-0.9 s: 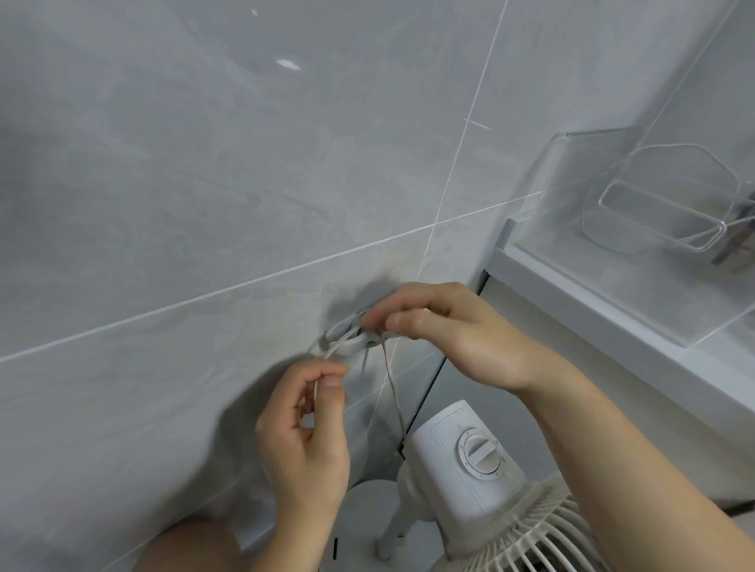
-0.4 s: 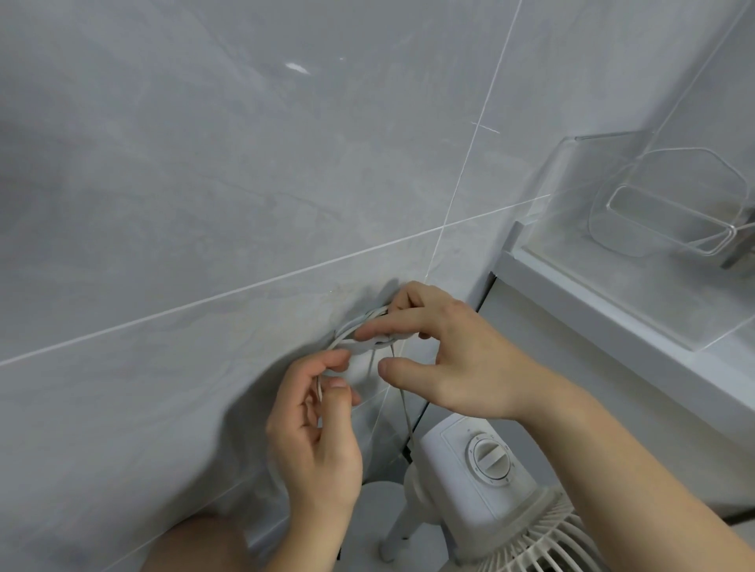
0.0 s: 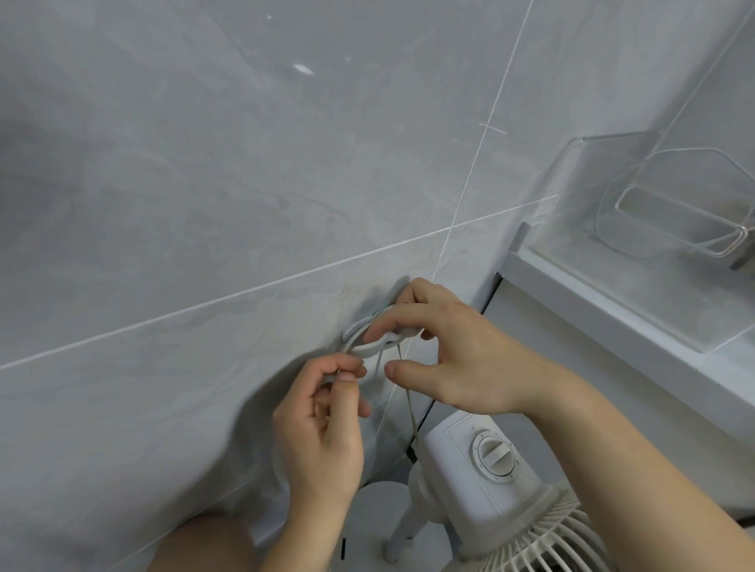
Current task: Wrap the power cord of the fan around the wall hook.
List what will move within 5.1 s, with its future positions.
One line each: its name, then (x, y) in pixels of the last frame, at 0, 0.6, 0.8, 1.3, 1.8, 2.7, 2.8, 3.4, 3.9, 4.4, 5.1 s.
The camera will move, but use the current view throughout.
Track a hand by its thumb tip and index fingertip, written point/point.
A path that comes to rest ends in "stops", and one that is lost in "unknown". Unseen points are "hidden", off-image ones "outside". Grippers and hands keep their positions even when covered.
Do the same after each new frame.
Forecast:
white fan power cord with plug: (366, 329) (385, 330) (394, 343) (400, 335) (401, 330) (402, 318) (403, 319) (393, 320) (389, 320) (381, 321) (368, 331)
left hand: (343, 378)/(362, 371) (377, 379)/(394, 359) (395, 379)/(409, 348) (400, 390)/(406, 344) (399, 380)/(415, 348) (384, 380)/(404, 374) (387, 381)/(406, 377) (395, 378)/(409, 363) (365, 376)/(349, 336) (367, 382)/(354, 349) (379, 391)/(362, 351)
right hand: (388, 367)/(366, 340) (397, 329)/(402, 338) (402, 352)/(425, 377) (412, 356)/(431, 384) (429, 340)/(453, 361) (419, 281)/(456, 300) (419, 280)/(449, 297) (391, 300)/(397, 296) (389, 297)/(404, 275) (376, 320)/(376, 311) (366, 325)/(361, 328)

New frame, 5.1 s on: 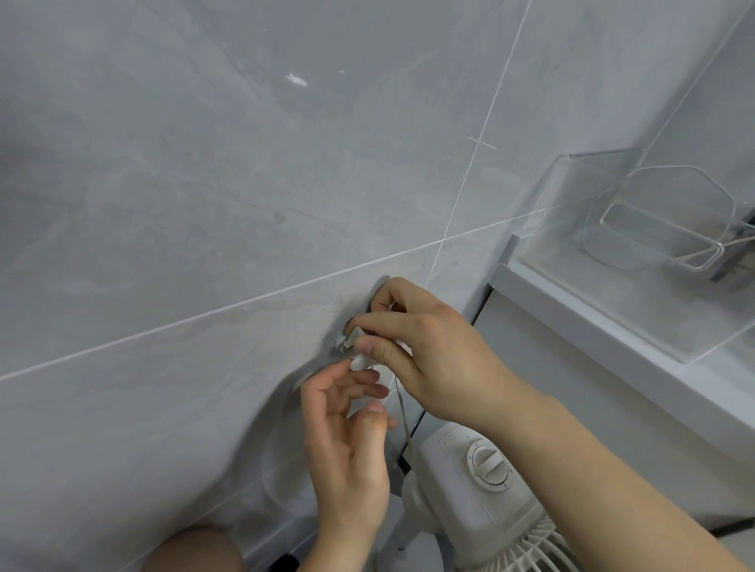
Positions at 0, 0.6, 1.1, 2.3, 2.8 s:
left hand: (372, 401)/(355, 361) (388, 414)/(369, 360) (383, 417)/(358, 369) (477, 528)/(476, 440) (500, 523)/(478, 422)
right hand: (359, 335)/(355, 338) (348, 346)/(360, 344) (345, 346)/(352, 356) (419, 363)/(435, 386) (558, 499)/(554, 489)

